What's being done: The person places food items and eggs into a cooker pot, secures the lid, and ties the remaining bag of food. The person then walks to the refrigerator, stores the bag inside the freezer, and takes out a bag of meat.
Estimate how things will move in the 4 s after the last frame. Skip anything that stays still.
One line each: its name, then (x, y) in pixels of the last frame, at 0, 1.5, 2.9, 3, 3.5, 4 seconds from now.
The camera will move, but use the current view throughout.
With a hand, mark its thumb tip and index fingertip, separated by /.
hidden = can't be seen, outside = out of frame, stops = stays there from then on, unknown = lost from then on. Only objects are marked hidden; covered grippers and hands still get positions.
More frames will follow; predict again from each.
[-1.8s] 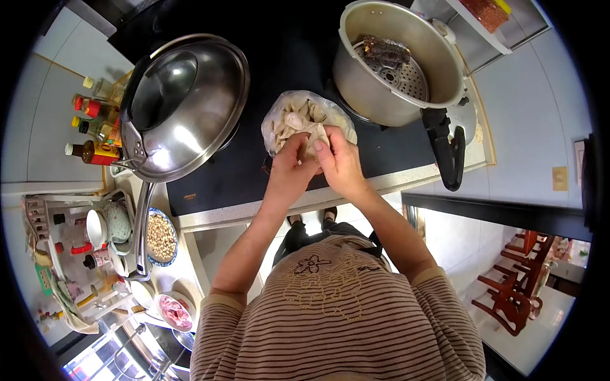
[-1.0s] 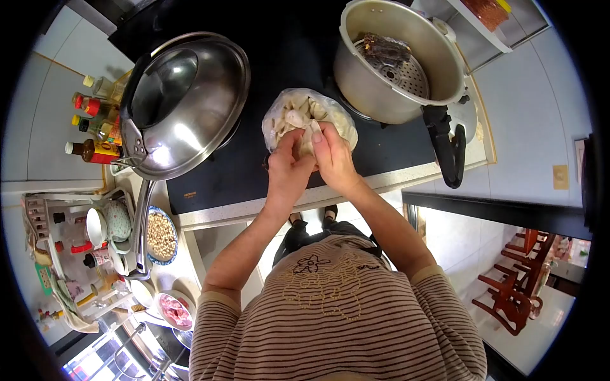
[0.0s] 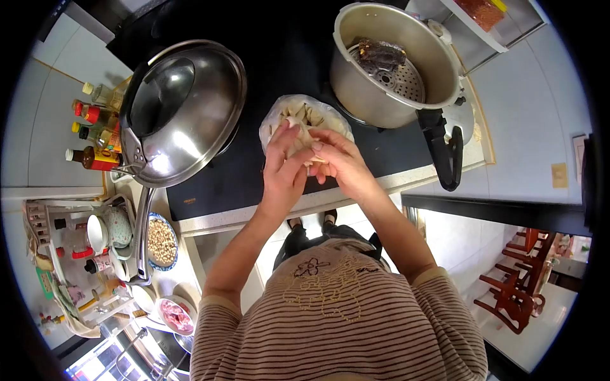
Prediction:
small clump of dumplings: (301, 143) (302, 155) (308, 157) (311, 155) (310, 154) (294, 146)
left hand: (297, 158)/(310, 147) (280, 146)/(292, 142) (305, 165)/(306, 144) (309, 162)/(311, 144) (311, 150)/(308, 141) (281, 133)/(284, 132)
right hand: (317, 141)/(309, 134) (328, 134)/(327, 137) (316, 176)/(314, 145) (319, 169)/(316, 140) (311, 167)/(313, 156) (305, 159)/(306, 137)

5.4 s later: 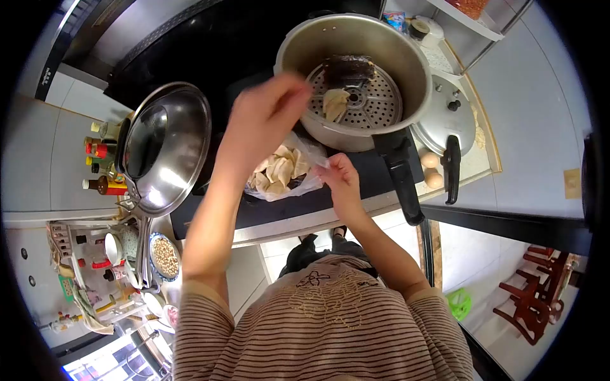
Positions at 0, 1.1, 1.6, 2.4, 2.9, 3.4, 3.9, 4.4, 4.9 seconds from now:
clear plastic bag of dumplings: (284, 170) (247, 181) (264, 179) (268, 172) (266, 175) (271, 171) stops
left hand: (303, 103)/(305, 93) (213, 190)/(219, 190) (276, 182)/(272, 164) (266, 174)/(256, 151) (263, 171)/(260, 156) (260, 173)/(262, 158) (243, 157)/(258, 161) (248, 154)/(244, 148) (254, 157)/(265, 158)
right hand: (319, 172)/(325, 167) (293, 144)/(286, 147) (303, 168)/(298, 162) (265, 196)/(270, 185) (265, 161)/(268, 152) (271, 154)/(271, 164) (265, 154)/(268, 156) (273, 149)/(271, 156) (257, 166)/(264, 168)

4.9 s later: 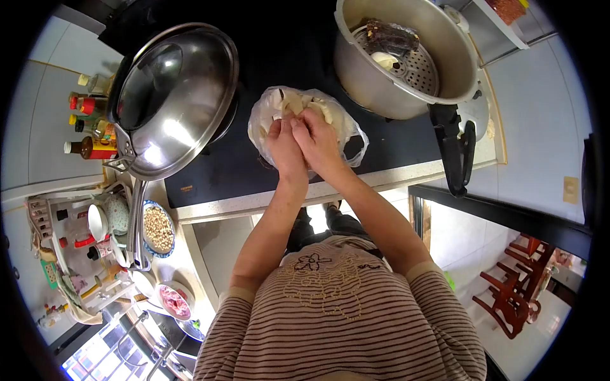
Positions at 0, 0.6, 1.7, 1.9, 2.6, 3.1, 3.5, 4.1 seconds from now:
clear plastic bag of dumplings: (303, 126) (303, 130) (307, 131) (304, 135) (311, 137) (311, 137) (311, 137) (303, 131)
white dumpling: hidden hidden (332, 121) (333, 132) (408, 68) stops
white dumpling: hidden hidden hidden hidden hidden (344, 86) (379, 82) (412, 80)
left hand: (287, 111)/(297, 113) (268, 97)/(273, 100) (287, 123)/(281, 113) (302, 136)/(297, 116) (296, 132)/(296, 128) (362, 89)/(372, 67) (420, 88)/(423, 84) (324, 120)/(334, 107)
right hand: (294, 120)/(298, 123) (301, 103)/(315, 107) (330, 138)/(330, 130) (335, 139)/(331, 127) (418, 70)/(411, 61) (482, 100)/(483, 86) (489, 129)/(489, 115) (332, 180)/(330, 172)

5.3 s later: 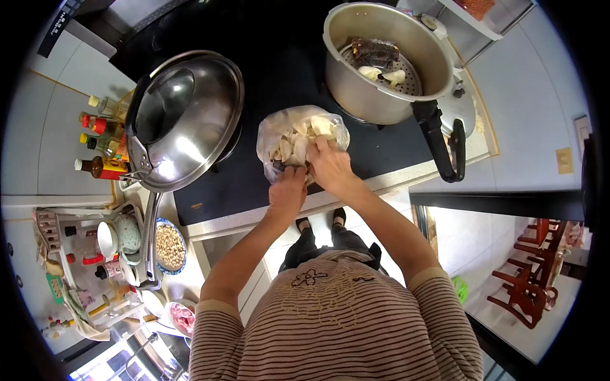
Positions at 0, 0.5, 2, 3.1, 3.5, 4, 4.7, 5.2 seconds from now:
clear plastic bag of dumplings: (301, 143) (314, 145) (299, 143) (299, 140) (307, 132) (308, 137) stops
handful of dumplings: hidden (341, 66) (395, 88) stops
white dumpling: hidden hidden hidden hidden hidden (403, 55) (419, 65) (425, 69)
handful of dumplings: hidden hidden hidden hidden (286, 142) (291, 143) (372, 71) (368, 60)
left hand: (305, 187)/(303, 171) (352, 81)/(354, 55) (283, 158)/(274, 138) (293, 156)/(288, 140) (291, 153)/(294, 140) (304, 154)/(290, 134) (365, 78)/(370, 64) (373, 68)/(368, 53)
right hand: (316, 166)/(314, 150) (313, 186)/(312, 168) (329, 184)/(324, 173) (301, 158)/(303, 140) (339, 162)/(336, 136) (420, 67)/(416, 62) (438, 65)/(435, 56) (448, 86)/(447, 76)

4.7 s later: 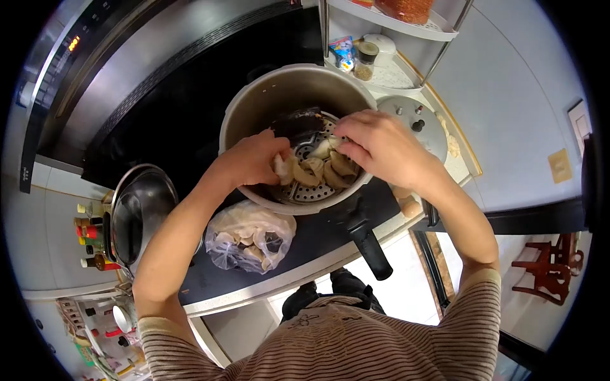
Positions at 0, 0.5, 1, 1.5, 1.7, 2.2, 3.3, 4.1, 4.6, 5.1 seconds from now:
handful of dumplings: (283, 168) (273, 159) (295, 177) (277, 173) (278, 181) (267, 164) stops
stuck-together white dumplings: hidden hidden hidden hidden hidden hidden hidden (354, 153) (338, 147) (339, 154)
white dumpling: hidden hidden hidden hidden hidden hidden hidden (247, 250) (268, 176) (314, 146)
left hand: (274, 182)/(279, 160) (276, 172)/(273, 149) (294, 197)/(297, 178) (270, 169)/(278, 163) (273, 169)/(282, 164) (229, 251)/(230, 245) (260, 243)/(253, 234) (249, 254)/(243, 252) (250, 185)/(252, 172) (305, 143)/(311, 137)
right hand: (347, 148)/(344, 134) (366, 170)/(363, 157) (347, 165)/(344, 159) (341, 169)/(336, 175) (344, 162)/(340, 165) (356, 225)/(342, 213) (261, 226)/(261, 217) (362, 156)/(359, 149) (342, 135)/(341, 134) (344, 141)/(342, 140)

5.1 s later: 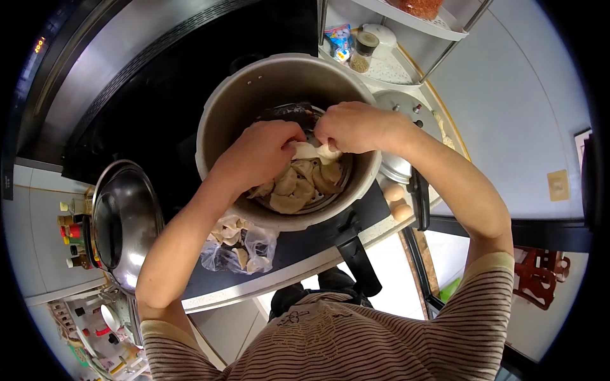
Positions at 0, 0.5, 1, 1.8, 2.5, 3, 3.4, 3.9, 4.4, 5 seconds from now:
stuck-together white dumplings: (329, 152) (321, 129) (302, 117) (285, 92) (318, 118) (335, 132) stops
white dumpling: (303, 150) (278, 137) (274, 119) (249, 111) (209, 159) (273, 127) (263, 129) (252, 131) (257, 147) (251, 152)
left hand: (293, 146)/(300, 139) (275, 128)/(291, 120) (330, 134)/(306, 111) (284, 102)/(292, 81) (221, 143)/(231, 130) (289, 134)/(292, 126) (327, 137)/(317, 131) (249, 133)/(252, 128) (251, 142)/(254, 138) (205, 251)/(202, 245)
right hand: (337, 144)/(335, 143) (333, 121)/(332, 117) (294, 83)/(294, 100) (282, 75)/(292, 79) (327, 146)/(329, 145) (333, 98)/(328, 89) (395, 129)/(390, 122) (400, 169)/(395, 166) (387, 209)/(387, 203) (414, 206)/(425, 192)

